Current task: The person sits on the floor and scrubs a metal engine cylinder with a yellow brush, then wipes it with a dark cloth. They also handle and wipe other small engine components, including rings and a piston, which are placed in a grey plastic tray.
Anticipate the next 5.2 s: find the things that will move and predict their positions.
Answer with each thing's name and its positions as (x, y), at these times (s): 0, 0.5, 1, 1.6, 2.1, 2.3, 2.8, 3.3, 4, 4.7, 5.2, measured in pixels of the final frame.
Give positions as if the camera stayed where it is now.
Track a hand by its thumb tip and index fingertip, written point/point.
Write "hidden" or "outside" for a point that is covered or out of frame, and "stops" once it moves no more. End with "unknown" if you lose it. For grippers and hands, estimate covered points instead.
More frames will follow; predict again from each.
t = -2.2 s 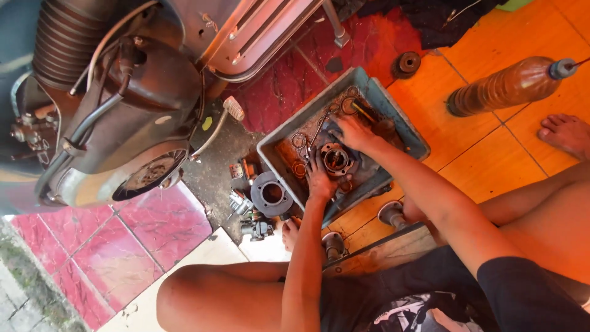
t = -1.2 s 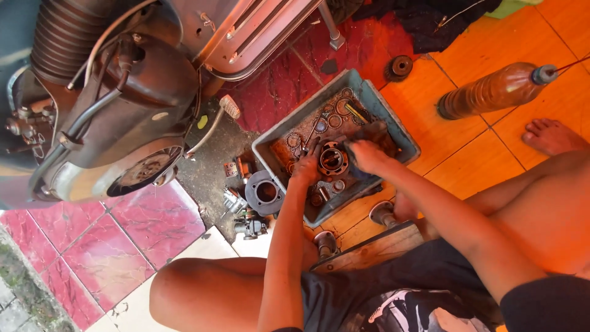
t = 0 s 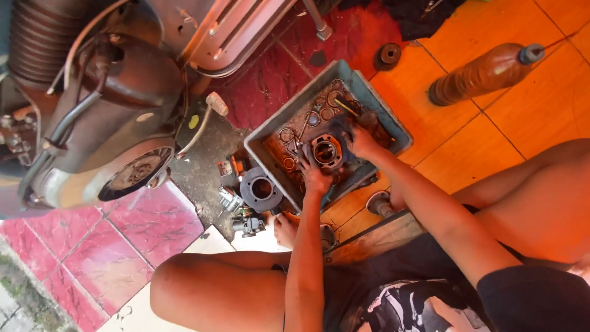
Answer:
dark wiping cloth: (348, 138) (363, 156) (355, 153) (337, 125) (361, 132) (336, 125) (362, 142) (344, 138) (367, 132) stops
left hand: (342, 171)/(306, 143) (339, 179)/(314, 142) (338, 177)/(314, 140) (340, 178)/(313, 142) (335, 173)/(308, 141) (354, 160)/(303, 144) (347, 167)/(313, 136) (333, 172)/(318, 137) (343, 154)/(318, 137) (337, 145)/(333, 152) (328, 147)/(332, 160)
right hand: (340, 132)/(343, 128) (353, 137)/(363, 143) (350, 163)/(355, 146) (344, 142)/(344, 128) (360, 140)/(361, 122) (341, 139)/(338, 127) (366, 148)/(368, 134) (352, 148)/(352, 141) (361, 136)/(368, 128) (361, 129)/(367, 121) (362, 129)/(371, 122)

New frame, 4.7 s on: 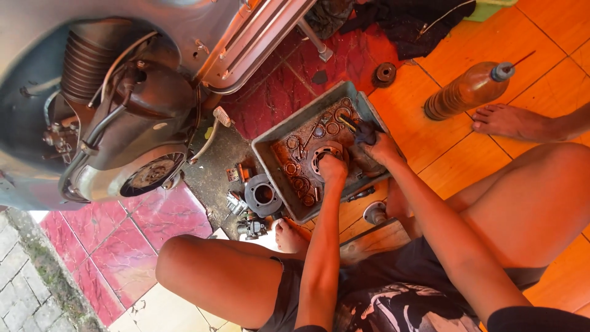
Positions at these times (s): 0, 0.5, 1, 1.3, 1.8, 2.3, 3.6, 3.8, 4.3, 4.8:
finned metal engine cylinder: (328, 158) (329, 167) (312, 177) (318, 180) (320, 174) (319, 176) (318, 171) (325, 173) stops
dark wiping cloth: (366, 141) (366, 144) (330, 163) (340, 175) (343, 177) (343, 187) (324, 152) (330, 153) (320, 152) (346, 163)
left hand: (340, 158)/(336, 165) (326, 159)/(332, 172) (290, 173)/(290, 182) (310, 171)/(294, 182) (319, 170)/(304, 174) (317, 173)/(303, 175) (315, 170)/(308, 167) (319, 172)/(312, 169) (318, 169)/(312, 167) (312, 166)/(294, 164)
right hand: (359, 144)/(367, 136) (358, 143)/(369, 137) (324, 167)/(329, 168) (329, 179)/(331, 176) (340, 176)/(343, 169) (330, 182)/(335, 176) (320, 154)/(310, 132) (323, 158)/(321, 151) (318, 159)/(320, 148) (342, 168)/(343, 161)

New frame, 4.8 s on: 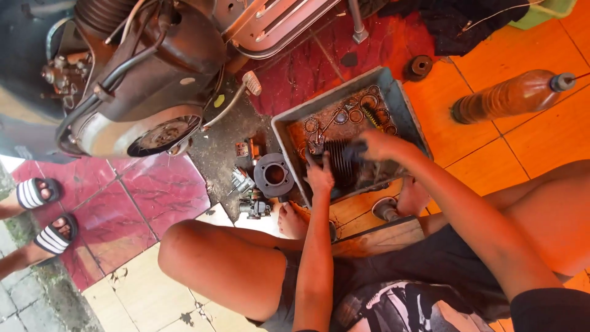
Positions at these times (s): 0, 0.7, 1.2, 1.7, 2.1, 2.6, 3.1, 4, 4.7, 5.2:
finned metal engine cylinder: (338, 161) (338, 158) (335, 157) (346, 144) (340, 140) (346, 142) (342, 152) (338, 151) (343, 150) (339, 159)
dark wiping cloth: (365, 155) (366, 178) (345, 162) (376, 143) (365, 131) (372, 143) (373, 127) (346, 155) (335, 160) (360, 146)
left hand: (327, 153)/(307, 148) (329, 153)/(298, 149) (329, 154)/(319, 162) (329, 150)/(318, 155) (346, 157)/(333, 156) (354, 150)/(353, 132) (351, 159)/(335, 142) (336, 168)/(310, 148) (342, 178)/(319, 154) (345, 178)/(327, 166)
right hand: (360, 160)/(361, 153) (351, 194)/(351, 190) (343, 183)/(339, 173) (371, 144)/(375, 137) (364, 136)/(367, 124) (369, 142)/(374, 136) (370, 126)/(378, 127) (350, 171)/(347, 155) (345, 169)/(346, 163) (346, 138)/(355, 130)

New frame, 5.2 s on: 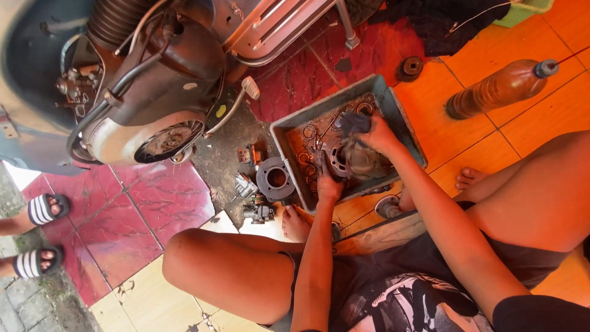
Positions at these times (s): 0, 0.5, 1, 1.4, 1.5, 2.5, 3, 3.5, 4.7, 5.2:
dark wiping cloth: (360, 143) (376, 174) (357, 145) (356, 133) (344, 147) (340, 159) (339, 158) (343, 157) (360, 165) (350, 167)
left hand: (348, 177)/(330, 166) (356, 172)/(329, 146) (358, 173)/(330, 148) (356, 173)/(330, 148) (352, 176)/(330, 151) (347, 180)/(335, 171) (347, 181)/(333, 164) (350, 179)/(333, 163) (350, 176)/(328, 148) (349, 178)/(331, 159)
right hand: (346, 136)/(355, 128) (373, 173)/(381, 152) (354, 152)/(364, 141) (355, 146)/(359, 132) (344, 160)/(348, 151) (341, 174)/(339, 159) (349, 162)/(349, 132) (349, 164)/(348, 159) (354, 161)/(358, 155) (344, 161)/(348, 157)

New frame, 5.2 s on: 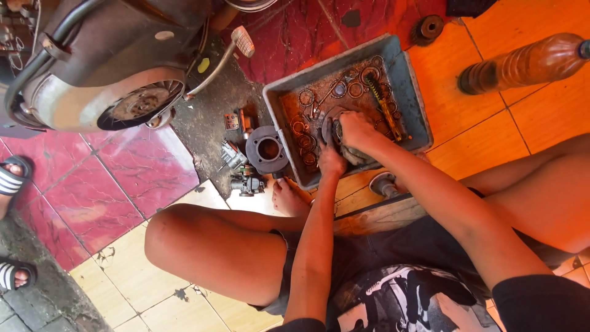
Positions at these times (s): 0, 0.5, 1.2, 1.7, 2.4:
dark wiping cloth: (350, 143) (381, 117) (352, 117) (347, 122) (347, 121)
left hand: (348, 154)/(330, 132) (358, 147)/(325, 120) (345, 158)/(328, 127) (344, 157)/(333, 129) (344, 150)/(332, 127)
right hand: (345, 136)/(349, 132) (388, 96)/(389, 98) (338, 158)/(343, 133) (347, 149)/(349, 129) (346, 144)/(355, 126)

